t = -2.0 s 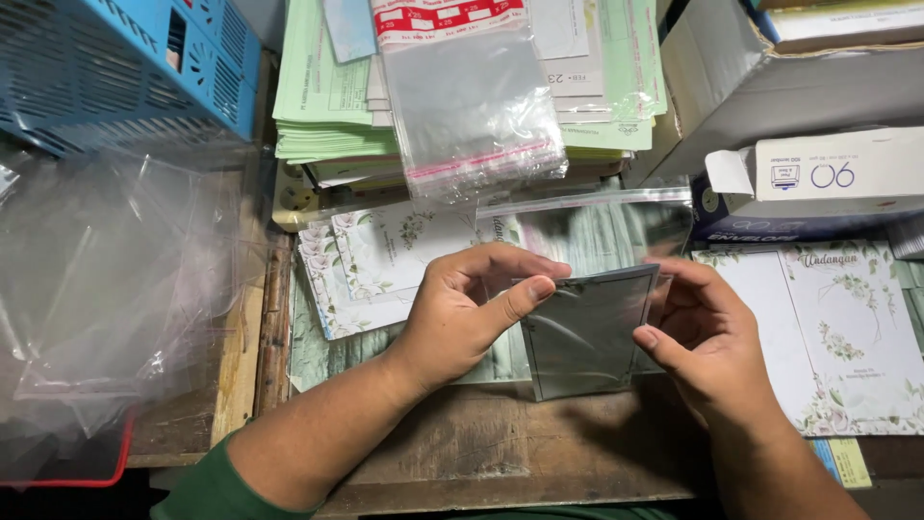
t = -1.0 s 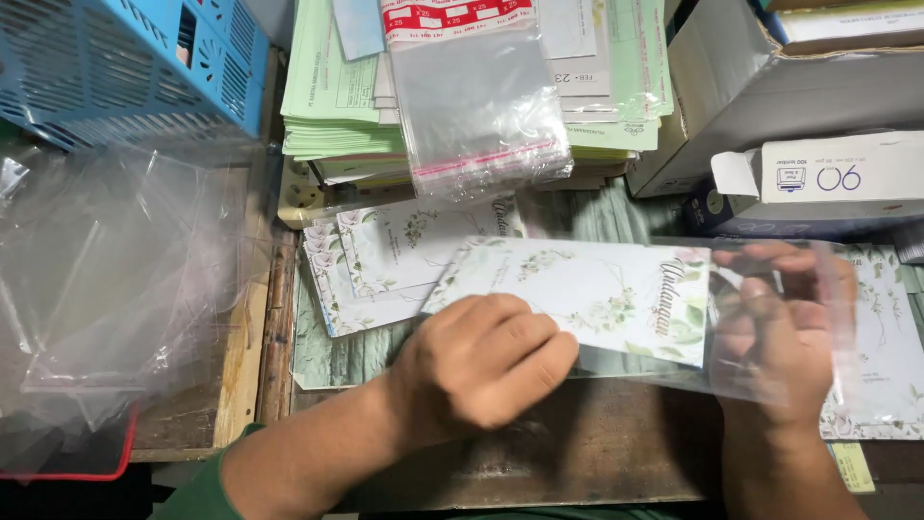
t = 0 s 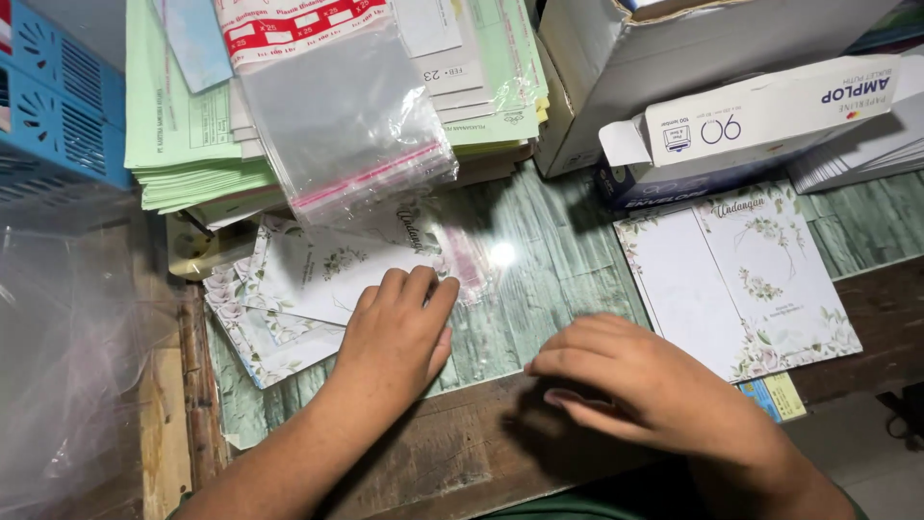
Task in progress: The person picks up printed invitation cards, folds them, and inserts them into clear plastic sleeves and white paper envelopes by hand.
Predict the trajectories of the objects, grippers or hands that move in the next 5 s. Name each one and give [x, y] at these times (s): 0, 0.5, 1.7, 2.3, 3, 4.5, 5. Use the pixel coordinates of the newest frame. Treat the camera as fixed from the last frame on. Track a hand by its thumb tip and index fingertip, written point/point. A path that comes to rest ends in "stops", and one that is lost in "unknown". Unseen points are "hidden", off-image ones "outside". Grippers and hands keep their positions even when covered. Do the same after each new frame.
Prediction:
floral invitation card in clear sleeve: [351, 264] [335, 296] [334, 321] stops
clear plastic sleeve: [346, 127] [346, 127] [346, 127] [346, 127] [324, 132] [576, 421] [565, 373]
left hand: [438, 331]/[447, 288] [459, 311]/[407, 246] [343, 203]/[342, 190] [331, 201]/[349, 194] [353, 201]/[363, 222] [524, 390]/[552, 375] [479, 386]/[496, 339]
right hand: [556, 398]/[538, 370] [633, 401]/[614, 377] [596, 422]/[583, 395] [591, 407]/[576, 391] [588, 404]/[573, 387] [642, 407]/[637, 387] [660, 337]/[666, 296]

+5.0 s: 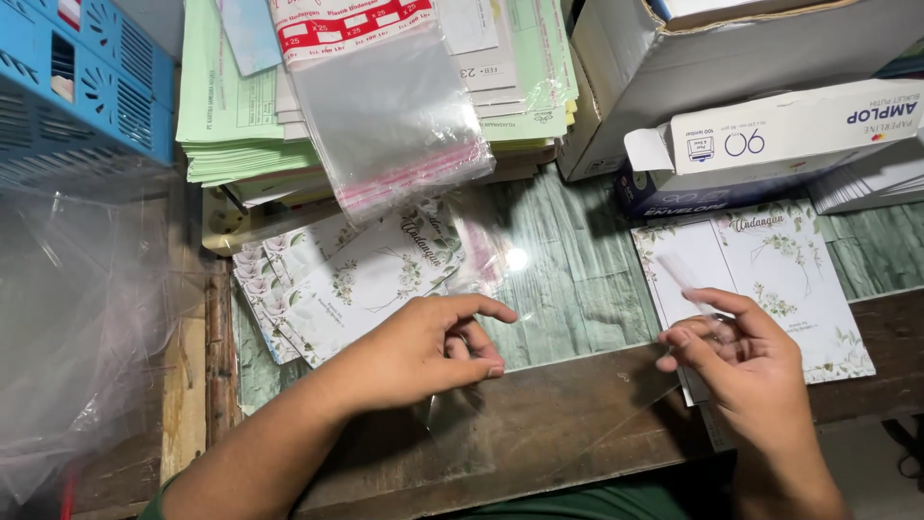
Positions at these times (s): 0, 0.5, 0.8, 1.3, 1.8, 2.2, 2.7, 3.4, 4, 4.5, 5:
clear plastic sleeve: [585, 361] [559, 335] [555, 325] [553, 288] [550, 243] stops
floral invitation card: [751, 289] [751, 289] [751, 289] [751, 289] [765, 298] [764, 327] [878, 318] [595, 357] [595, 360] [556, 348] [556, 356]
left hand: [498, 368]/[517, 327] [481, 387]/[487, 322] [543, 369]/[532, 256] [528, 321]/[525, 252] [524, 297]/[543, 221] [554, 247]/[577, 174] [546, 416]/[546, 363] [534, 401]/[541, 350] [524, 399]/[549, 348] [528, 379]/[540, 354] [549, 427]/[564, 399]
right hand: [678, 338]/[686, 299] [642, 333]/[642, 295] [611, 350]/[606, 304] [779, 396]/[749, 340] [827, 398]/[806, 369] [813, 411]/[802, 379] outside [615, 440]/[655, 401] [633, 450]/[668, 363] [577, 444]/[563, 382] [618, 334]/[591, 289]

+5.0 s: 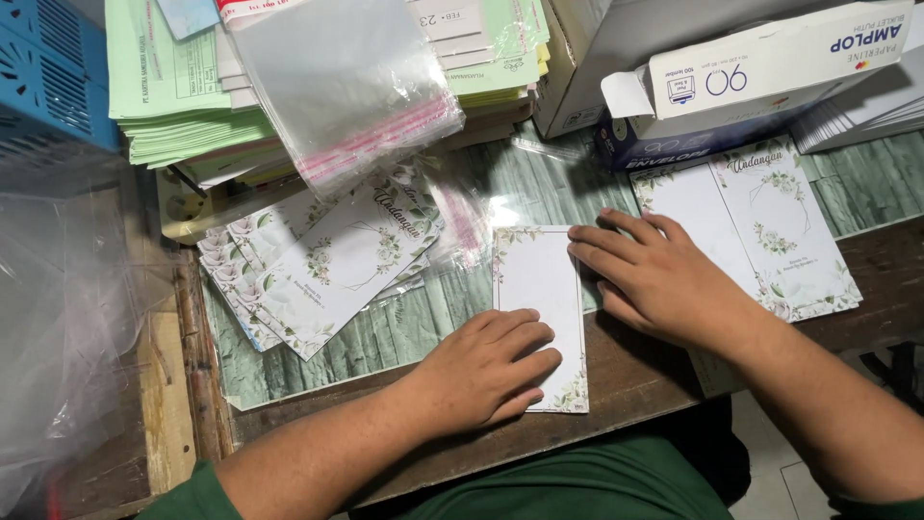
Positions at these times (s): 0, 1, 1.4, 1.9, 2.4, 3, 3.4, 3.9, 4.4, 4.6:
clear plastic sleeve: [523, 202] [523, 202] [523, 202] [523, 202] [523, 202] [539, 253] [549, 253] [558, 266] [563, 277] [564, 269]
floral invitation card: [540, 318] [545, 318] [550, 321] [573, 329] [648, 331] [751, 253] [765, 237] [760, 163] [699, 136] [716, 120]
left hand: [538, 389]/[551, 360] [550, 396]/[554, 366] [548, 387]/[537, 322] [539, 384]/[538, 318] [555, 389]/[548, 331] [477, 278]/[522, 240] [504, 255]/[522, 238] [547, 256]/[540, 250] [555, 255]/[540, 245] [559, 254]/[548, 242]
right hand: [602, 291]/[573, 248] [578, 336]/[578, 292] [568, 343]/[588, 285] [575, 372]/[610, 276] [673, 344]/[655, 314] [745, 292]/[781, 303] [747, 272]/[760, 300] [724, 202]/[726, 189] [673, 193]/[676, 215] [688, 178]/[689, 201]

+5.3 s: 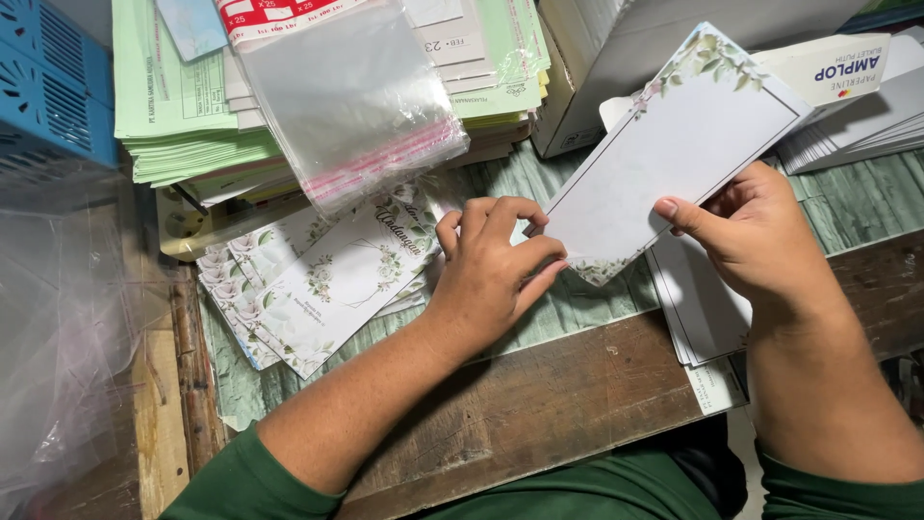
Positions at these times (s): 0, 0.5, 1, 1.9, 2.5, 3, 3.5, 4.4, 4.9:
clear plastic sleeve: [556, 296] [541, 313] [530, 339] [552, 335] [653, 278] [392, 261] [378, 254] [365, 264] [370, 261]
floral invitation card: [671, 156] [633, 195] [658, 204] [550, 339] [640, 282] [379, 266] [357, 258] [346, 270] [355, 266]
left hand: [565, 269]/[556, 259] [572, 270]/[553, 190] [567, 280]/[564, 248] [580, 271]/[578, 233] [559, 313]/[575, 270] [404, 280]/[412, 277] [405, 295]/[384, 262] [399, 291]/[356, 248] [441, 313]/[428, 304]
right hand: [661, 206]/[675, 194] [635, 234]/[628, 207] [696, 211]/[716, 166] [632, 290]/[610, 263] [764, 272]/[752, 239] [810, 294]/[791, 305] [698, 329]/[699, 278] [505, 299]/[493, 234] [711, 347]/[693, 310]

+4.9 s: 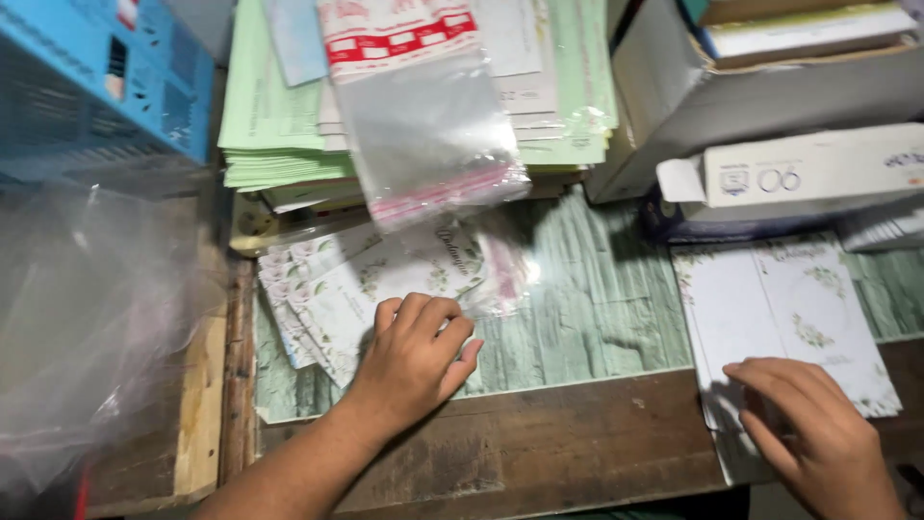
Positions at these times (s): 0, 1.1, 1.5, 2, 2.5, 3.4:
floral invitation card: [780, 325] [885, 319] [670, 356] [634, 357] [591, 356] [591, 358]
left hand: [474, 348]/[462, 338] [499, 364]/[498, 357] [568, 429]/[579, 384] [567, 433]/[577, 382] [566, 400]/[568, 341] [571, 421]/[572, 348]
right hand: [743, 417]/[727, 377] [907, 446]/outside [685, 449]/[707, 427] [689, 467]/[690, 397] [611, 429]/[606, 395] [664, 481]/[633, 428]

